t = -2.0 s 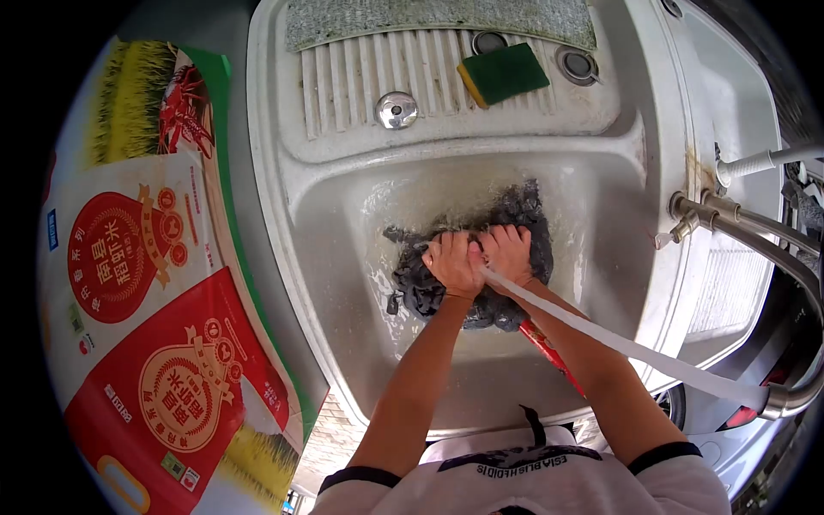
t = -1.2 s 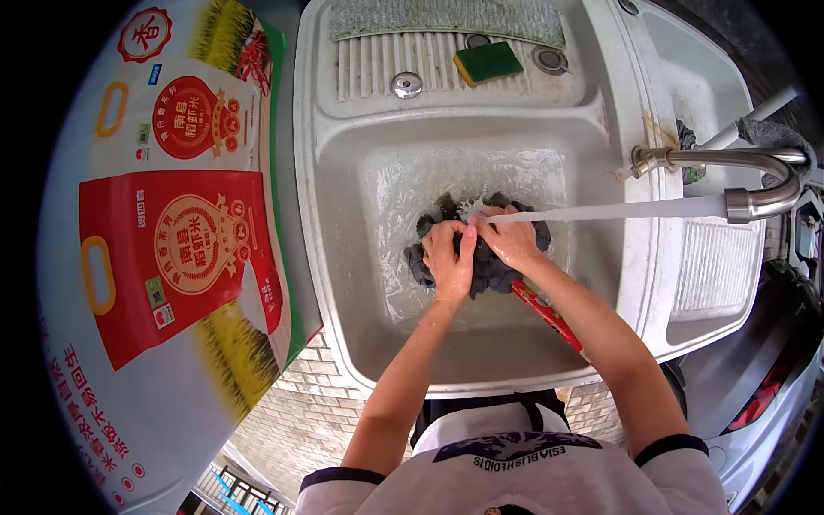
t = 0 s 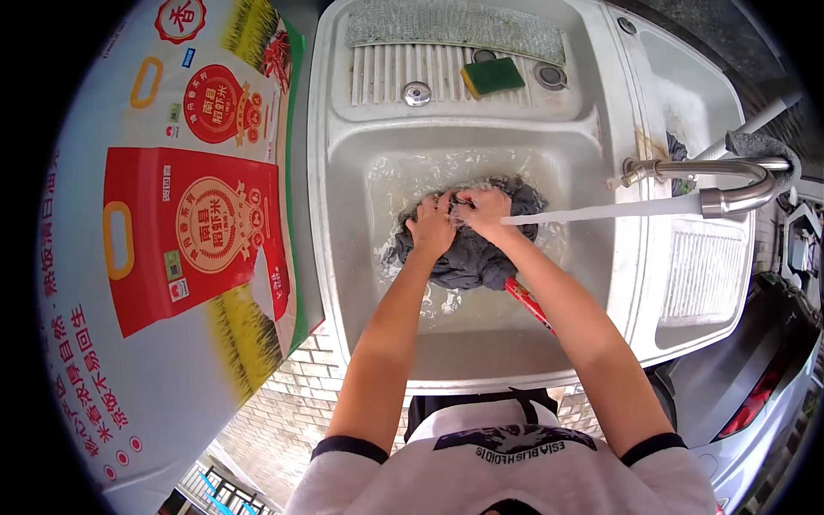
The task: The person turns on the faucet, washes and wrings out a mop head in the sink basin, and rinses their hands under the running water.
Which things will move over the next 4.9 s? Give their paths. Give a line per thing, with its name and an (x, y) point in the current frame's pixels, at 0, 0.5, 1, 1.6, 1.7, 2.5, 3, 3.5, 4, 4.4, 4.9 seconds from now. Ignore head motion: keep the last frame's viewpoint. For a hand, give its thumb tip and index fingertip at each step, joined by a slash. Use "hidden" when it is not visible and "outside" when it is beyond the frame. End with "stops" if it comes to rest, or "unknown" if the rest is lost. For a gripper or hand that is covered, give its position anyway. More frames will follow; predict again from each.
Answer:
gray cloth mop with red handle: (471, 255) (445, 252) (486, 247) (477, 264) (478, 265) (500, 236) (489, 231) (489, 231) (494, 239) (507, 281) (515, 234)
left hand: (453, 219)/(449, 195) (505, 196)/(510, 192) (459, 248)/(457, 237) (425, 262)/(459, 259) (417, 246)/(460, 234) (443, 259)/(426, 241) (470, 214)/(447, 202) (483, 239)/(458, 209) (456, 249)/(453, 240) (462, 243)/(481, 243) (444, 156)/(490, 150)
right hand: (463, 202)/(467, 201) (509, 214)/(507, 196) (531, 317)/(536, 301) (556, 378)/(562, 373) (562, 395)/(562, 381) (575, 319)/(583, 307) (548, 301)/(552, 287) (539, 304)/(544, 293) (557, 341)/(561, 327) (559, 399)/(562, 375) (590, 377)/(595, 348)

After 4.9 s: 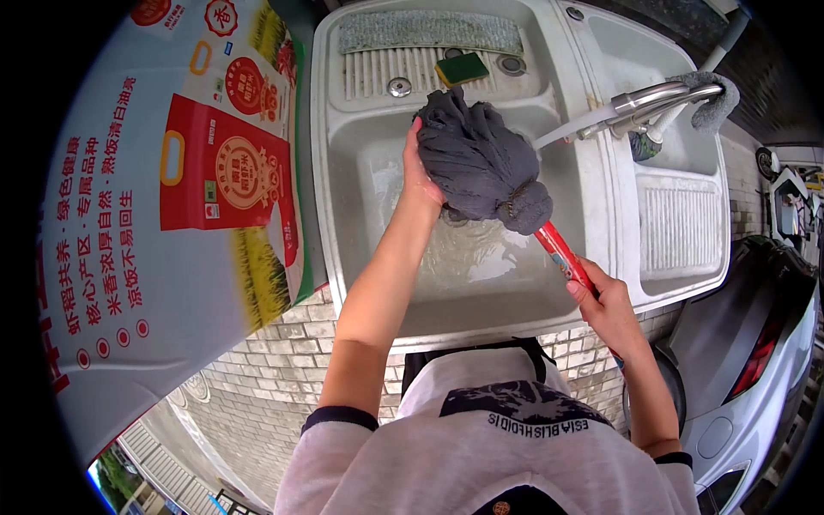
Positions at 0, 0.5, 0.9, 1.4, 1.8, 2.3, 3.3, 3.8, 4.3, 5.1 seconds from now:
gray cloth mop with red handle: (483, 167) (489, 209) (491, 209) (494, 202) (491, 204) (475, 198) (475, 215) (469, 216) (473, 201) (467, 216)
left hand: (422, 119)/(458, 113) (459, 185)/(455, 184) (492, 175)/(459, 142) (505, 239)/(490, 227) (483, 191)/(469, 186) (437, 165)/(408, 167) (454, 182)/(449, 182) (446, 177)/(432, 178) (468, 222)/(455, 213) (442, 188)/(442, 189)
right hand: (571, 286)/(571, 262) (555, 287)/(560, 284) (538, 284)/(548, 280) (534, 284)/(543, 280) (527, 280)/(538, 274) (490, 150)/(513, 141) (458, 174)/(462, 171) (453, 170)/(461, 157) (470, 225)/(471, 218) (443, 160)/(449, 150)

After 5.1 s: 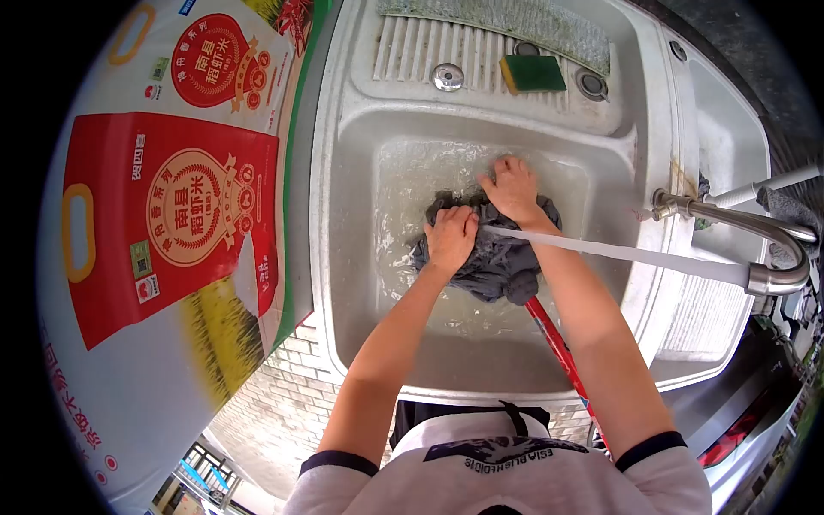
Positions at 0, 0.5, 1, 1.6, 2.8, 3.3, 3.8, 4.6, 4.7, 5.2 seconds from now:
gray cloth mop with red handle: (492, 257) (503, 237) (493, 253) (464, 239) (499, 250) (495, 287) (533, 265) (516, 258) (517, 262) (522, 272)
left hand: (472, 218)/(470, 215) (481, 248)/(476, 233) (472, 193)/(468, 199) (500, 225)/(493, 212) (463, 292)/(471, 256) (427, 266)/(466, 256) (455, 210)/(459, 183) (516, 224)/(506, 205) (537, 222)/(522, 202) (569, 218)/(551, 242)
right hand: (481, 181)/(490, 167) (491, 262)/(489, 248) (483, 201)/(484, 195) (509, 202)/(513, 198) (538, 330)/(546, 319) (540, 395)/(549, 390) (582, 407)/(593, 382) (562, 335)/(562, 333) (560, 336)/(560, 333) (569, 322)/(578, 304)

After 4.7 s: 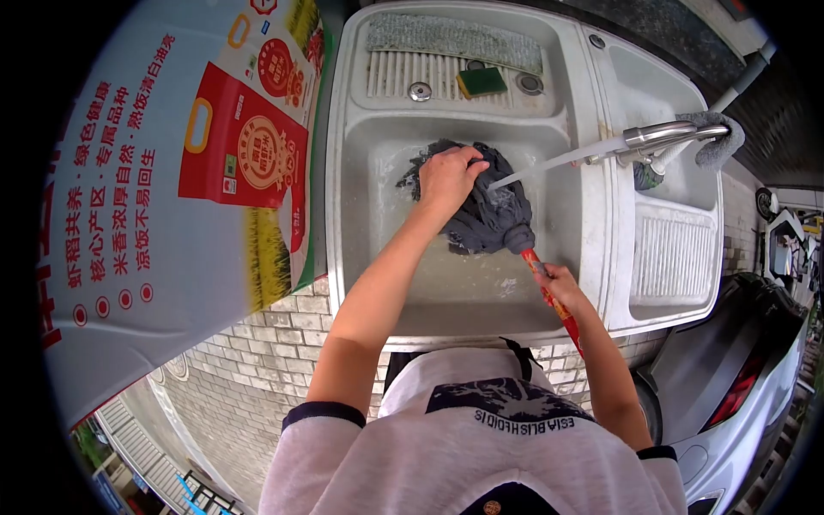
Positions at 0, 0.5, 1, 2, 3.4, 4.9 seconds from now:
gray cloth mop with red handle: (484, 209) (489, 212) (486, 221) (458, 187) (461, 182) (493, 194)
left hand: (488, 165)/(476, 155) (508, 156)/(500, 177) (505, 173)/(510, 173) (483, 187)/(492, 185) (485, 161)/(501, 153) (478, 137)/(491, 139)
right hand: (536, 275)/(536, 276) (540, 260)/(543, 244) (509, 190)/(507, 187) (480, 184)/(489, 199) (481, 158)/(494, 137) (487, 182)/(499, 167)

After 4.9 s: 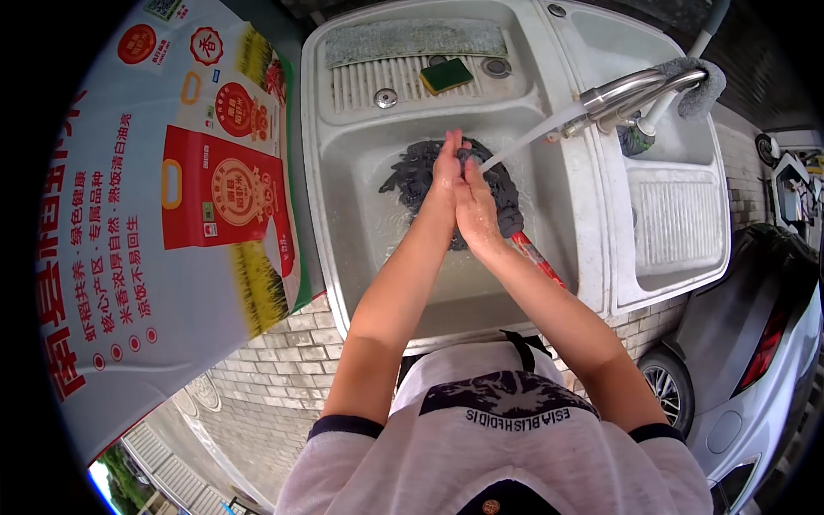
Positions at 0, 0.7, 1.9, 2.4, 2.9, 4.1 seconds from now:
gray cloth mop with red handle: (470, 187) (469, 206) (488, 218) (464, 192) (457, 198) (475, 181)
left hand: (446, 132)/(462, 131) (463, 156)/(460, 156) (526, 129)/(527, 142) (462, 222)/(450, 202) (427, 222)/(419, 212) (423, 129)/(454, 132)
right hand: (457, 176)/(469, 159) (478, 137)/(471, 132) (540, 185)/(528, 185) (519, 267)/(529, 254) (513, 274)/(526, 267) (540, 271)/(558, 264)

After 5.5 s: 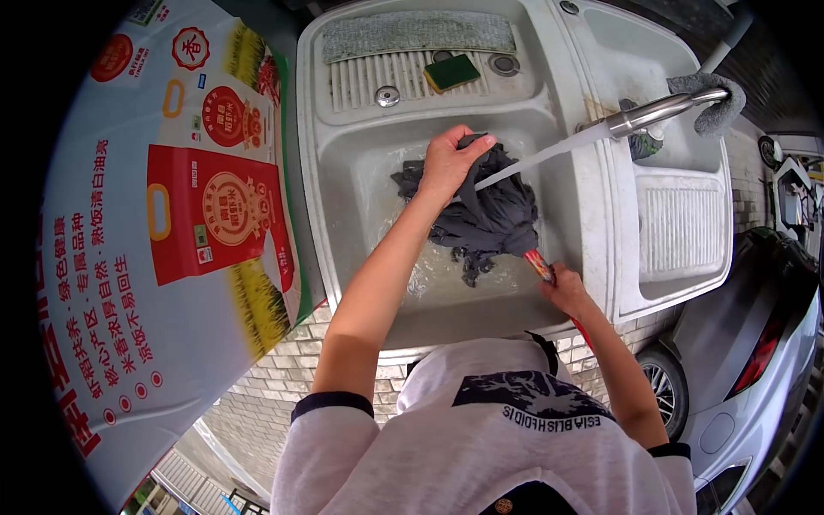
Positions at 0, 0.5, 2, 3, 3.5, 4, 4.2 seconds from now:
gray cloth mop with red handle: (484, 212) (475, 220) (504, 204) (507, 204) (511, 203) (468, 188) (464, 187)
left hand: (489, 138)/(484, 149) (462, 138)/(468, 136) (462, 156)/(475, 157) (461, 157)/(477, 152) (470, 169)/(489, 162) (472, 177)/(488, 166) (463, 168)/(490, 164)
right hand: (543, 285)/(552, 275) (504, 162)/(496, 171) (466, 173)/(472, 157) (459, 183)/(479, 159) (475, 172)/(483, 153) (477, 163)/(490, 148) (473, 172)/(489, 156)

